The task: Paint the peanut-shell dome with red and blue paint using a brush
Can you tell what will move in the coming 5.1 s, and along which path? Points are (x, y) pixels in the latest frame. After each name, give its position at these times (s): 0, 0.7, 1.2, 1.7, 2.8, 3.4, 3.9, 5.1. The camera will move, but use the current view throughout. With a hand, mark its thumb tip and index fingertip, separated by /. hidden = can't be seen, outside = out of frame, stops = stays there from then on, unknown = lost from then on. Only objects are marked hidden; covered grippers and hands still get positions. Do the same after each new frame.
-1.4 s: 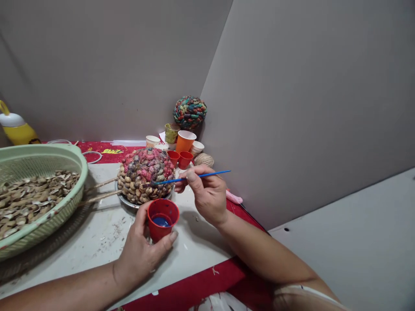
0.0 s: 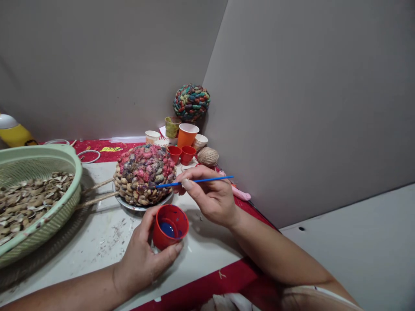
red cup of blue paint: (171, 226) (172, 227) (169, 225) (170, 226) (166, 224) (170, 227) (167, 224) (163, 221)
blue paintbrush: (193, 181) (200, 177) (204, 183) (195, 191) (199, 185) (205, 215) (206, 201) (206, 200)
left hand: (176, 239)/(167, 211) (178, 238)/(170, 211) (174, 235)/(166, 210) (174, 237)/(168, 209) (178, 237)/(169, 212) (178, 239)/(171, 208) (175, 235)/(165, 206) (174, 233)/(160, 206)
right hand: (183, 182)/(178, 183) (187, 180)/(182, 180) (189, 185)/(185, 187) (181, 195)/(177, 195) (187, 188)/(184, 190) (193, 226)/(192, 227) (193, 207)/(195, 213) (193, 200)/(192, 197)

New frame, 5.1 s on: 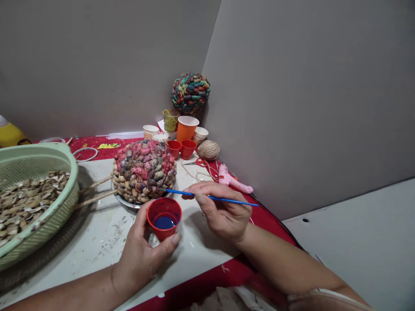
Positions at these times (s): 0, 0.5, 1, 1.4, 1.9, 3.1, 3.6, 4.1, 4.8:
red cup of blue paint: (164, 219) (170, 222) (173, 227) (172, 228) (172, 228) (173, 224) (169, 222) (172, 222) (161, 217)
blue paintbrush: (207, 197) (191, 200) (188, 217) (186, 215) (188, 219) (205, 212) (245, 201) (200, 209) (217, 186)
left hand: (176, 230)/(160, 204) (180, 235)/(168, 206) (180, 238)/(171, 209) (180, 238)/(171, 210) (182, 236)/(172, 209) (181, 236)/(170, 207) (178, 234)/(166, 206) (178, 234)/(171, 206) (174, 228)/(159, 204)
right hand: (194, 198)/(193, 195) (182, 204)/(176, 202) (182, 221)/(168, 217) (182, 222)/(170, 219) (182, 223)/(171, 219) (194, 212)/(186, 211) (236, 205)/(227, 206) (190, 214)/(190, 219) (206, 187)/(207, 188)

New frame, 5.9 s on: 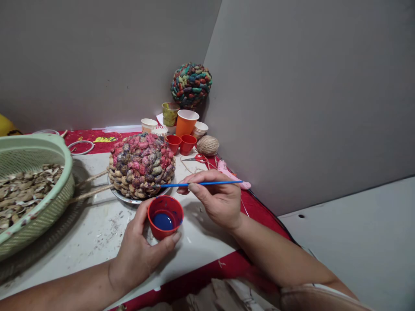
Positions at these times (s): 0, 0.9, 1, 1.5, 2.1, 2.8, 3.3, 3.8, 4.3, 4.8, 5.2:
red cup of blue paint: (165, 217) (168, 219) (168, 219) (168, 219) (168, 217) (169, 217) (167, 216) (159, 213) (156, 211) (161, 214) (164, 216)
blue paintbrush: (198, 184) (198, 189) (201, 186) (202, 190) (201, 198) (214, 197) (206, 197) (205, 182) (196, 173) (202, 177) (199, 186)
right hand: (188, 186)/(188, 183) (189, 192)/(189, 189) (190, 190)/(190, 186) (191, 191)/(191, 188) (191, 199)/(190, 197) (202, 202)/(203, 203) (196, 202)/(198, 205) (201, 177)/(202, 182) (196, 169)/(193, 173) (194, 176)/(193, 178) (184, 190)/(183, 186)

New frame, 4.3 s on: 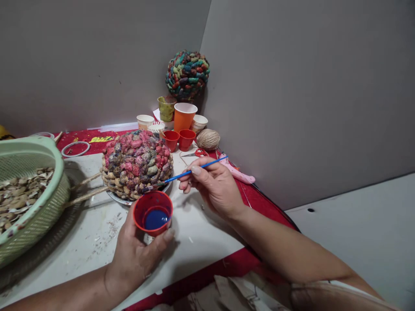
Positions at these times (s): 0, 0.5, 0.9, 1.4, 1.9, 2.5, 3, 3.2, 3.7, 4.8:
red cup of blue paint: (153, 213) (159, 216) (162, 218) (164, 218) (165, 218) (167, 218) (167, 219) (167, 218) (165, 218) (158, 215)
blue paintbrush: (193, 171) (199, 175) (196, 186) (194, 191) (196, 197) (197, 200) (204, 193) (209, 192) (221, 184) (203, 181)
left hand: (171, 224)/(157, 206) (175, 227)/(161, 205) (176, 230)/(164, 204) (177, 230)/(165, 205) (177, 231)/(166, 206) (179, 230)/(169, 206) (179, 231)/(168, 206) (179, 230)/(168, 206) (177, 228)/(165, 204) (174, 226)/(161, 204)
right hand: (192, 167)/(190, 171) (190, 175)/(189, 177) (181, 190)/(178, 187) (182, 196)/(179, 192) (185, 200)/(179, 197) (186, 203)/(175, 200) (191, 196)/(183, 194) (193, 196)/(187, 193) (210, 190)/(212, 186) (196, 182)/(194, 188)

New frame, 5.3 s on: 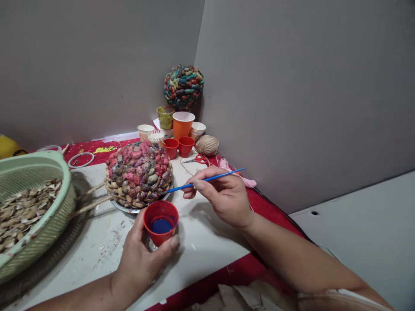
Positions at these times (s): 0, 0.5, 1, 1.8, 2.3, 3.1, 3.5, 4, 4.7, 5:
blue paintbrush: (204, 181) (208, 185) (209, 188) (196, 204) (201, 198) (193, 185) (194, 197) (194, 204) (214, 199) (193, 207)
left hand: (174, 232)/(163, 212) (176, 233)/(164, 213) (176, 233)/(164, 213) (179, 237)/(167, 213) (176, 238)/(165, 213) (174, 236)/(161, 213) (176, 238)/(163, 214) (176, 237)/(164, 214) (177, 237)/(164, 211) (177, 240)/(166, 213)
right hand: (192, 183)/(191, 186) (193, 189)/(188, 189) (193, 193)/(189, 192) (190, 213)/(187, 215) (192, 204)/(193, 210) (185, 187)/(179, 186) (184, 200)/(176, 196) (186, 205)/(177, 204) (202, 203)/(200, 209) (185, 214)/(185, 218)

